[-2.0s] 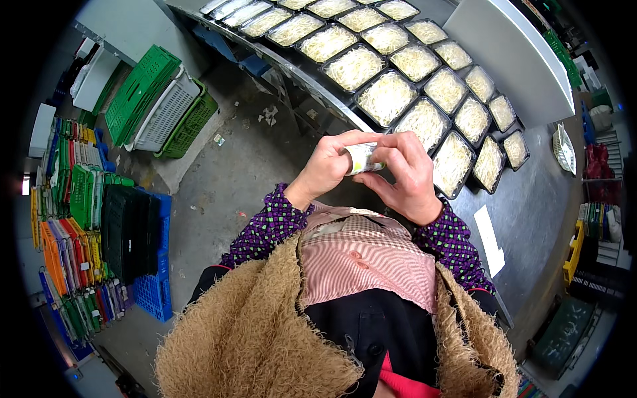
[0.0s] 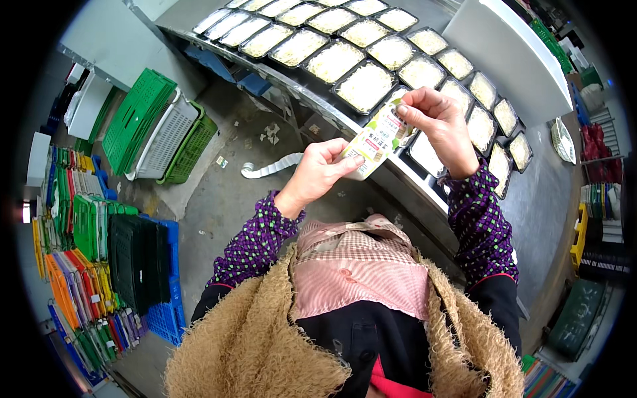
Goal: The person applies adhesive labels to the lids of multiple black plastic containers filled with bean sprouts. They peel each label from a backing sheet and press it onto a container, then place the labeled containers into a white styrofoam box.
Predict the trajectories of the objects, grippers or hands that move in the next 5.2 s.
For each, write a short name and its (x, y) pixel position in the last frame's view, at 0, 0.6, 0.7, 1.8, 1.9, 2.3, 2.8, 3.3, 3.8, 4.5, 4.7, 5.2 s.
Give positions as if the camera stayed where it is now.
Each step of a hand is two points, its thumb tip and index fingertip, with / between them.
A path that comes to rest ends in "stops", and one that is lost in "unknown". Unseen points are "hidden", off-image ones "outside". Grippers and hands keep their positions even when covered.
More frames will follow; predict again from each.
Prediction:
strip of labels on backing paper: (376, 141) (353, 94) (348, 86) (342, 76) (341, 81) (338, 86) (332, 82) (330, 83) (324, 88) (327, 93) (325, 92) (325, 82)
printed adhesive label: hidden hidden hidden hidden hidden (357, 65) (349, 56) (352, 66) (411, 111) (403, 137) (401, 125) hidden
left hand: (362, 164)/(366, 151) (345, 85)/(355, 90) (343, 76)/(354, 83) (332, 74)/(351, 77) (334, 87)/(351, 86) (339, 80)/(352, 85) (336, 75)/(346, 84) (333, 74)/(343, 81) (325, 75)/(334, 83) (330, 81)/(339, 88) (328, 81)/(338, 87) (326, 77)/(335, 84)
right hand: (400, 110)/(398, 109) (375, 91)/(374, 80) (368, 92)/(367, 81) (364, 89)/(353, 64) (364, 92)/(355, 68) (361, 89)/(359, 74) (357, 79)/(353, 65) (364, 84)/(357, 71) (412, 114)/(412, 119) (402, 131)/(409, 141) (406, 127)/(422, 129) (337, 79)/(341, 71)

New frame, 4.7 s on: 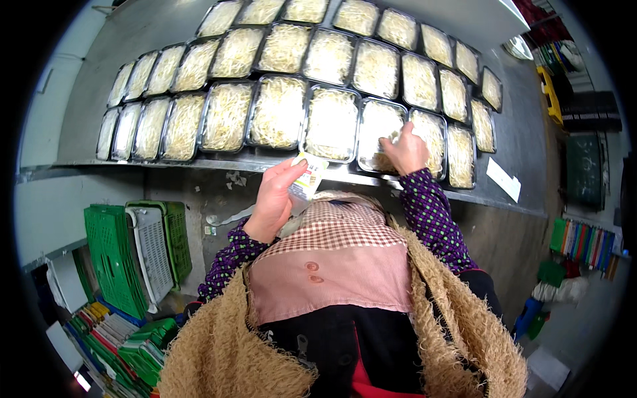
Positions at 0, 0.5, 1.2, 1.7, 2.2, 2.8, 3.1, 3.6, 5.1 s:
strip of labels on backing paper: (308, 176) (306, 172) (285, 184) (281, 183) (258, 157) (250, 164) (231, 191) (250, 200) (187, 172)
left hand: (303, 161)/(316, 158) (303, 164)/(314, 163) (272, 164)/(285, 169) (267, 165)/(282, 167) (239, 126)/(255, 129) (244, 177)/(250, 182) (225, 178)/(221, 175) (248, 201)/(246, 205) (190, 172)/(186, 171)
right hand: (388, 139)/(404, 131) (318, 163)/(318, 150) (311, 182)/(310, 174) (334, 128)/(342, 109) (296, 146)/(310, 135) (261, 138)/(265, 112) (236, 181)/(233, 163) (273, 89)/(279, 85) (188, 163)/(191, 155)

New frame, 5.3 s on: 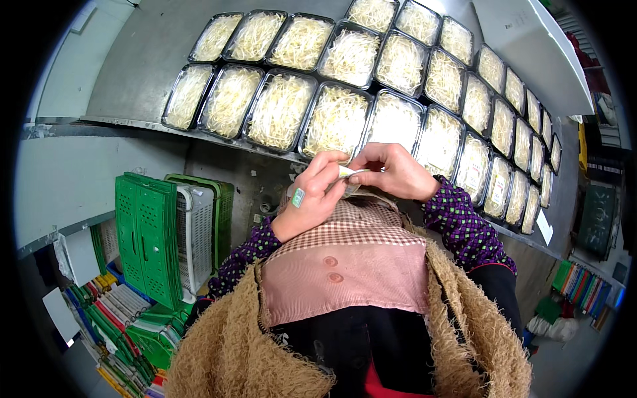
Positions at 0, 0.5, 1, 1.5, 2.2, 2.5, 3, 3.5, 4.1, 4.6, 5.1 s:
strip of labels on backing paper: (346, 177) (340, 192) (337, 195) (332, 181) (316, 183) (302, 187) (292, 173) (262, 192) (266, 178) (267, 175) (234, 156)
printed adhesive label: hidden (363, 175) (352, 182) (392, 141) (385, 139) hidden hidden hidden hidden hidden hidden
printed adhesive label: hidden hidden hidden hidden hidden (352, 115) hidden hidden hidden hidden (352, 151)
left hand: (345, 180)/(343, 173) (344, 188)/(340, 183) (341, 191)/(331, 191) (326, 192)/(325, 186) (318, 188)/(311, 186) (303, 198)/(302, 196) (290, 186)/(286, 175) (266, 187)/(264, 185) (267, 175)/(262, 172) (267, 173)/(262, 170) (230, 162)/(230, 166)
right hand: (355, 179)/(357, 170) (358, 166)/(359, 155) (356, 179)/(352, 172) (389, 134)/(398, 122) (327, 181)/(328, 173) (343, 113)/(348, 112) (305, 158)/(310, 147) (272, 160)/(272, 152) (272, 168)/(276, 160) (272, 170)/(277, 158) (266, 89)/(276, 87)

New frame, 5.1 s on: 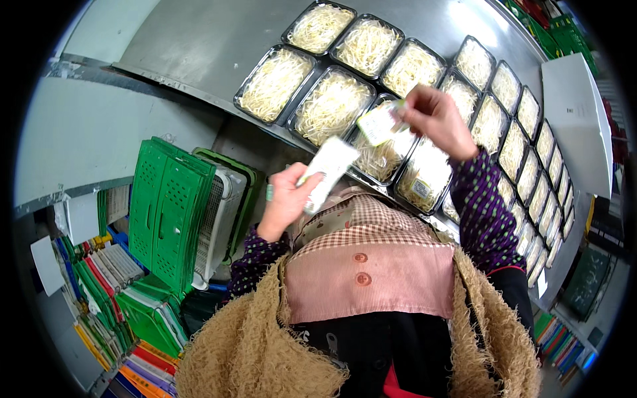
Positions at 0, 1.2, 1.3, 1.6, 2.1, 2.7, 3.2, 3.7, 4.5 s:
strip of labels on backing paper: (326, 171) (294, 174) (293, 169) (290, 152) (267, 157) (257, 133) (294, 105) (282, 85) (322, 104)
printed adhesive label: (381, 122) (373, 152) stops
printed adhesive label: hidden hidden hidden hidden (272, 140) (266, 88) stops
printed adhesive label: hidden hidden hidden hidden hidden hidden (297, 54) (317, 36) (316, 30)
left hand: (321, 176)/(318, 179) (296, 182)/(292, 185) (291, 180)/(290, 177) (287, 168)/(288, 159) (272, 163)/(266, 169) (259, 143)/(258, 142) (285, 119)/(282, 123) (277, 98)/(273, 96) (318, 109)/(311, 113)
right hand: (393, 122)/(402, 123) (337, 99)/(345, 96) (334, 108)/(348, 97) (315, 122)/(323, 99) (275, 121)/(278, 121) (265, 100)/(275, 84) (309, 47)/(309, 50) (317, 43)/(333, 26) (371, 42)/(384, 39)

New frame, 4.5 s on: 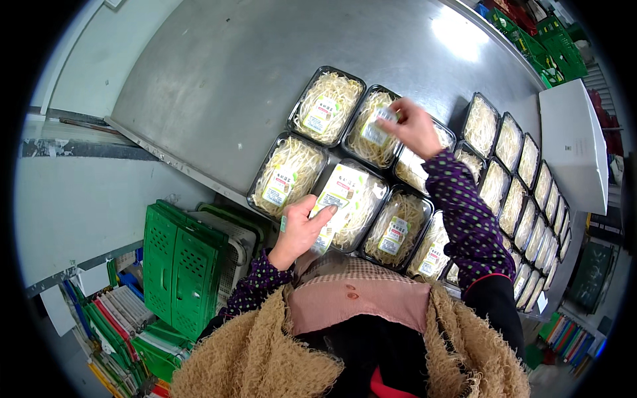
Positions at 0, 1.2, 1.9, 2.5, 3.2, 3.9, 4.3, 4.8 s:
strip of labels on backing paper: (335, 202) (375, 221) (387, 216) (409, 233) (429, 224) (454, 243) (464, 233) (474, 261)
left hand: (332, 209)/(325, 212) (380, 217)/(372, 217) (386, 226)/(387, 218) (417, 230)/(416, 223) (422, 236)/(425, 229) (453, 255)/(452, 246) (462, 243)/(462, 233) (479, 253)/(474, 251)
right hand: (379, 123)/(391, 115) (394, 206)/(394, 201) (406, 202)/(404, 195) (432, 226)/(432, 218) (455, 202)/(455, 185) (504, 188)/(505, 184) (485, 206)/(488, 190) (499, 246)/(499, 243)

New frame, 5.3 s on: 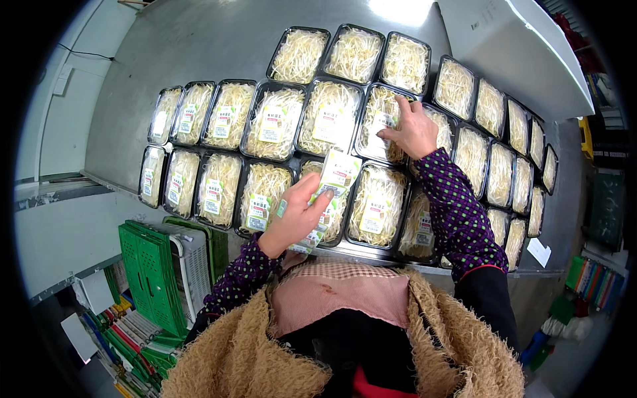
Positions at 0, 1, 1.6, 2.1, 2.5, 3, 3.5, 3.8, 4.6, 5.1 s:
strip of labels on backing paper: (332, 187) (383, 184) (380, 179) (398, 148) (383, 139) (371, 152) (371, 144) (359, 134) (329, 135) (328, 143)
printed adhesive label: hidden hidden (397, 165) (450, 92) stops
left hand: (329, 194)/(329, 187) (376, 197)/(376, 191) (389, 182)/(385, 172) (386, 166)/(384, 159) (378, 146)/(375, 137) (381, 143)/(370, 143) (372, 146)/(365, 148) (359, 140)/(355, 138) (332, 134)/(324, 134) (326, 139)/(322, 135)
right hand: (384, 130)/(403, 106) (426, 153)/(439, 136) (404, 171)/(402, 163) (447, 95)/(458, 81) (405, 129)/(399, 122) (388, 138)/(391, 131) (405, 63)/(412, 56) (389, 77)/(393, 59) (339, 131)/(334, 123) (337, 131)/(344, 126)

